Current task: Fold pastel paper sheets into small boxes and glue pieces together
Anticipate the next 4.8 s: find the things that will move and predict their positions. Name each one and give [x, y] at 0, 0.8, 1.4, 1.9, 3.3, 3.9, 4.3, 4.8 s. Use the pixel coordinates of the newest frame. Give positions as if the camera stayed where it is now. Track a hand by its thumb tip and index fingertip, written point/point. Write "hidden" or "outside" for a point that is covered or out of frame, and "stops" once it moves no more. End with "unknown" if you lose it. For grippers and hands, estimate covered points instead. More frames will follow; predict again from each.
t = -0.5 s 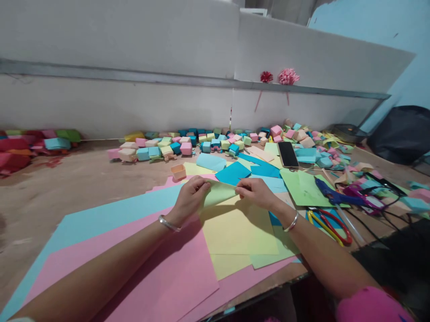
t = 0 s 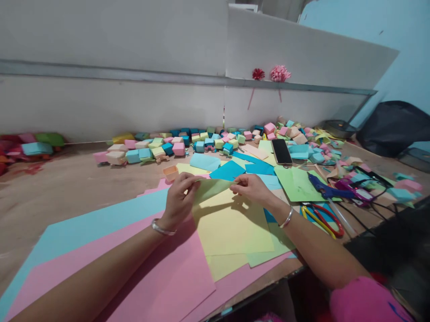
small light green paper square: [212, 188] [212, 187] [211, 186] [213, 187] [214, 202] stops
left hand: [199, 183]/[206, 182] [201, 181]/[205, 180] [199, 183]/[205, 178] [200, 184]/[203, 177] [207, 193]/[205, 197] [209, 194]/[212, 196] [214, 203]/[211, 198] [214, 203]/[210, 198]
right hand: [231, 188]/[234, 192] [232, 181]/[230, 188] [229, 184]/[231, 187] [233, 181]/[234, 184] [240, 201]/[241, 204] [239, 200]/[237, 197] [238, 200]/[236, 196] [236, 200]/[235, 194]

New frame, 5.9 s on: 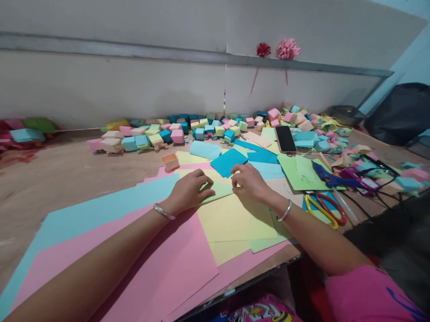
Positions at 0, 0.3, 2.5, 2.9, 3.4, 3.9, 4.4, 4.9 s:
small light green paper square: [218, 189] [218, 189] [217, 189] [217, 186] [217, 184] [221, 199] [222, 192] [232, 173]
left hand: [214, 192]/[211, 187] [214, 192]/[211, 186] [215, 192]/[212, 186] [218, 197]/[210, 191] [207, 188]/[205, 187] [226, 191]/[222, 195] [205, 165]/[200, 169] [213, 177]/[211, 176]
right hand: [236, 187]/[232, 187] [234, 181]/[226, 161] [237, 189]/[236, 194] [234, 186]/[232, 191] [232, 177]/[231, 180] [227, 184]/[230, 187] [224, 188]/[227, 184] [242, 164]/[245, 167]

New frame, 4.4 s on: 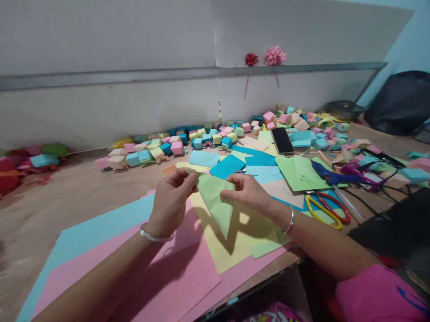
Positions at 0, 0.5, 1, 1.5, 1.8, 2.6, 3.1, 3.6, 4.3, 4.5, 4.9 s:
small light green paper square: [218, 199] [227, 180] [230, 179] [228, 183] [228, 189] [208, 204] stops
left hand: [199, 175]/[196, 178] [209, 185]/[208, 184] [209, 186]/[210, 185] [214, 191]/[212, 194] [212, 196]/[212, 204] [198, 215]/[196, 220] [190, 210]/[196, 205] [193, 209]/[198, 213] [193, 210]/[197, 215] stops
right hand: [220, 195]/[223, 190] [236, 170]/[240, 173] [239, 165]/[240, 170] [236, 168]/[240, 174] [235, 175]/[236, 179] [212, 191]/[216, 192] [215, 188]/[215, 189] [214, 186]/[213, 190] stops

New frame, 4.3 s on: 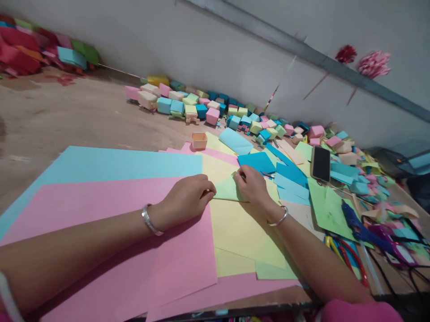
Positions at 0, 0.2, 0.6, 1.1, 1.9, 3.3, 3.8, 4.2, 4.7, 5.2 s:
small light green paper square: [228, 191] [227, 190] [227, 190] [230, 186] [227, 190] [243, 190] stops
left hand: [211, 192]/[212, 199] [210, 192]/[211, 199] [211, 193]/[213, 201] [223, 199]/[225, 204] [202, 202]/[198, 208] [230, 191]/[243, 186] [228, 190]/[242, 191] [230, 191]/[242, 190] [227, 188]/[242, 190] [227, 189]/[242, 190]
right hand: [237, 174]/[238, 178] [235, 174]/[239, 178] [236, 175]/[238, 180] [235, 176]/[237, 179] [236, 176]/[237, 178] [263, 201]/[266, 204] [240, 209]/[234, 205] [265, 216]/[259, 207] [267, 217]/[262, 208] [274, 214]/[269, 206]

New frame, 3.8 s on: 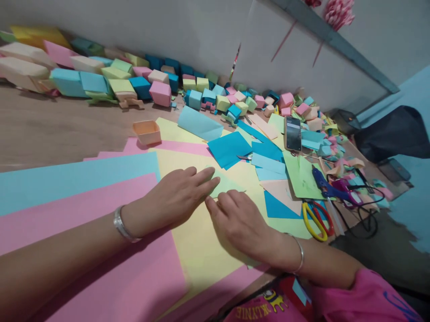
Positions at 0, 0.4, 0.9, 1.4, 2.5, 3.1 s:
small light green paper square: [222, 185] [221, 186] [221, 187] [222, 186] [217, 184] [216, 170]
left hand: [201, 191]/[218, 187] [204, 192]/[218, 185] [200, 189]/[218, 185] [200, 189]/[218, 185] [198, 188]/[218, 180] [197, 172]/[196, 169]
right hand: [219, 210]/[212, 205] [247, 207]/[240, 198] [249, 206]/[243, 198] [255, 201]/[250, 194] [238, 189]/[233, 184] [234, 176]/[232, 177]

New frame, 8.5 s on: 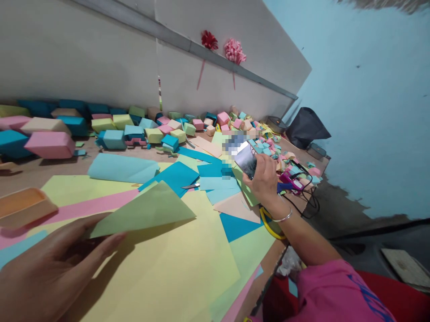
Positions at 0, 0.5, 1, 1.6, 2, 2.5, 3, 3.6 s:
small light green paper square: hidden hidden [142, 221] [141, 238] [146, 233] [151, 245] [158, 239] [151, 227]
black smartphone: [243, 157] [241, 162] [242, 169] stops
right hand: [247, 171]/[255, 155] [243, 172]/[251, 162] [163, 227]/[166, 207] [170, 227]/[167, 213] [171, 221]/[173, 209] [178, 224]/[174, 217] [180, 225]/[172, 217] [176, 220]/[177, 224]

